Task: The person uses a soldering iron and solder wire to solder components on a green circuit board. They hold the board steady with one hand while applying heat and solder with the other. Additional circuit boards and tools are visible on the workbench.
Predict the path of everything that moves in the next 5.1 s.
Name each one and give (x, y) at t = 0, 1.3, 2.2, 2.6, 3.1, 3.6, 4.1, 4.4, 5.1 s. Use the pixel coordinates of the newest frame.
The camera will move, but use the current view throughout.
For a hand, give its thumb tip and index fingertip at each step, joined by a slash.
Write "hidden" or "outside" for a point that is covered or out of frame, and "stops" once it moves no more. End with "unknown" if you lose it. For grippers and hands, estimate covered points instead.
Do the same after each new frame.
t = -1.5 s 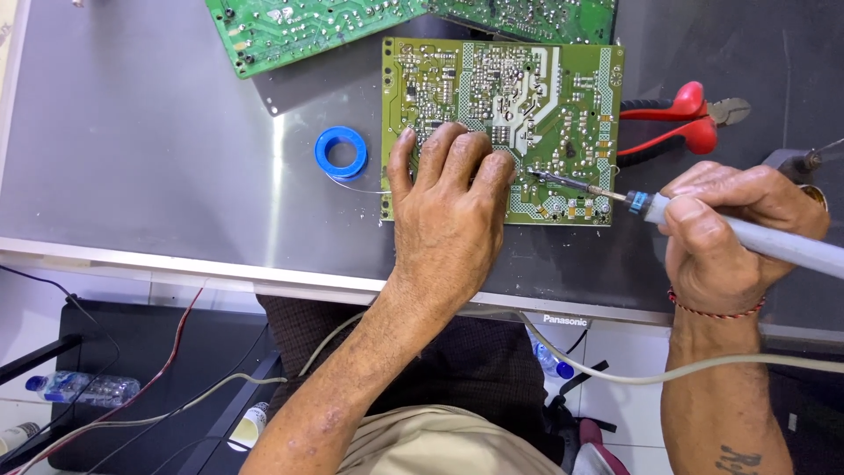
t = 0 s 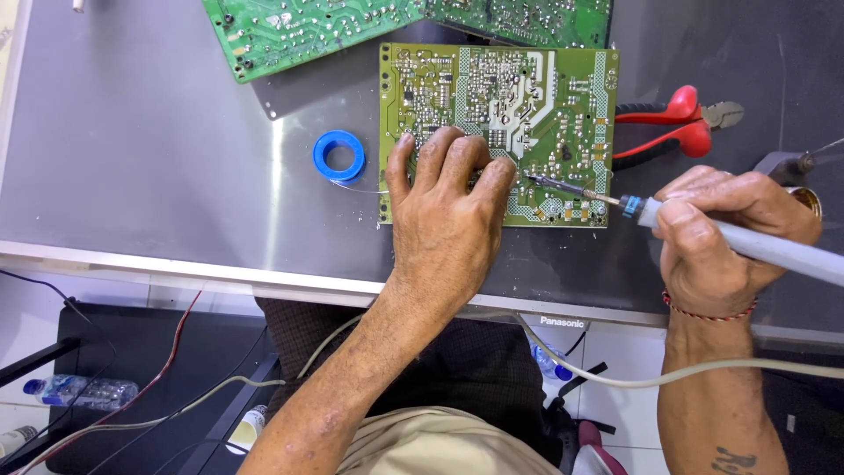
left hand: (503, 165)/(499, 177) (499, 165)/(499, 177) (500, 166)/(501, 177) (504, 168)/(504, 176) (471, 162)/(470, 153) (496, 177)/(501, 175) stops

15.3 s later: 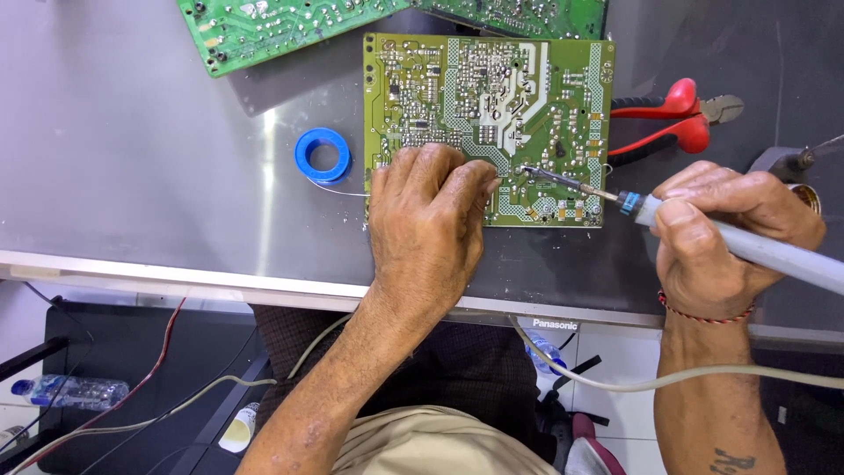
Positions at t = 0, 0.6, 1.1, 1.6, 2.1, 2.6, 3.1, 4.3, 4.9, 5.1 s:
grey soldering iron: (651, 211) (655, 213) (652, 217) (649, 215) (651, 213) (654, 220) (646, 214) outside outside outside
thin silver solder wire: (353, 195) (354, 195) (354, 195) (355, 195) (355, 195) (354, 194) (355, 194) (333, 203) stops
left hand: (488, 174)/(488, 174) (489, 174)/(489, 174) (491, 175)/(487, 173) (487, 173)/(486, 174) (488, 174)/(487, 173) (486, 174)/(486, 173) (487, 173)/(487, 173) (471, 180)/(461, 186) stops
right hand: (672, 197)/(687, 202) (672, 198)/(689, 203) (675, 206)/(686, 206) (671, 202)/(684, 205) (672, 200)/(686, 202) (676, 206)/(692, 212) (667, 199)/(682, 201) outside outside outside

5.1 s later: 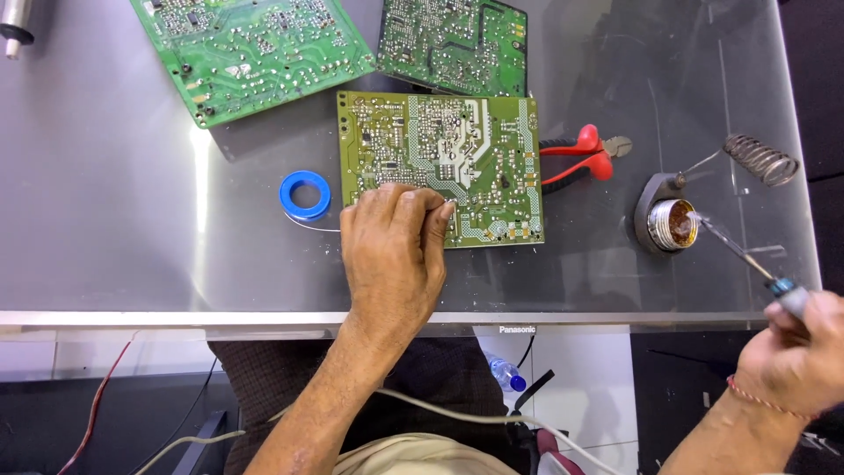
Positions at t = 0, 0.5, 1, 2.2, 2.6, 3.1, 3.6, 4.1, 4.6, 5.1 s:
grey soldering iron: (795, 301) (630, 259) (595, 242) (582, 231) stops
right hand: (811, 307)/(800, 314) (643, 250)/(653, 257) (609, 237)/(625, 237) (596, 220)/(610, 226) (596, 220)/(607, 224) (597, 219)/(609, 223) (595, 222)/(608, 223) (603, 223)/(615, 226) stops

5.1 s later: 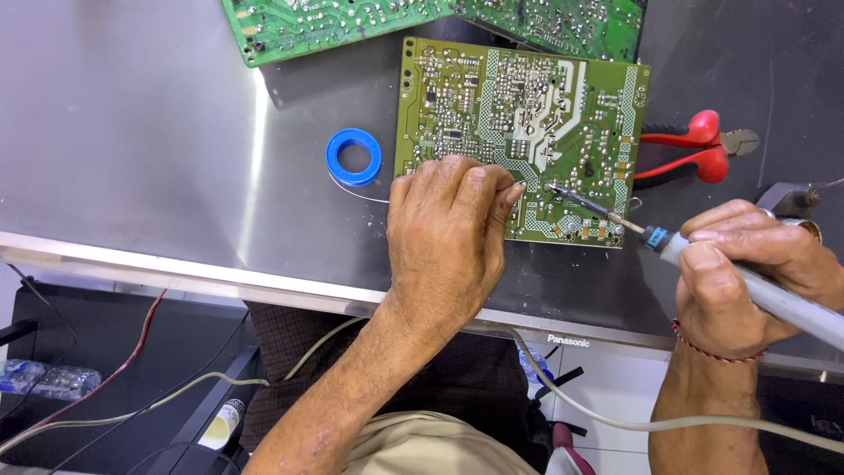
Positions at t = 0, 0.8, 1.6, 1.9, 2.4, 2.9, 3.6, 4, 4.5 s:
grey soldering iron: (677, 249) (673, 246) (668, 244) (672, 250) (672, 245) (695, 187) (688, 190) (683, 187) (686, 183)
right hand: (701, 244)/(719, 250) (697, 236)/(713, 245) (688, 233)/(706, 236) (691, 238)/(707, 242) (691, 233)/(701, 243) (714, 170)/(744, 165) (707, 178)/(717, 171) (702, 174)/(714, 169) (700, 170)/(721, 166)

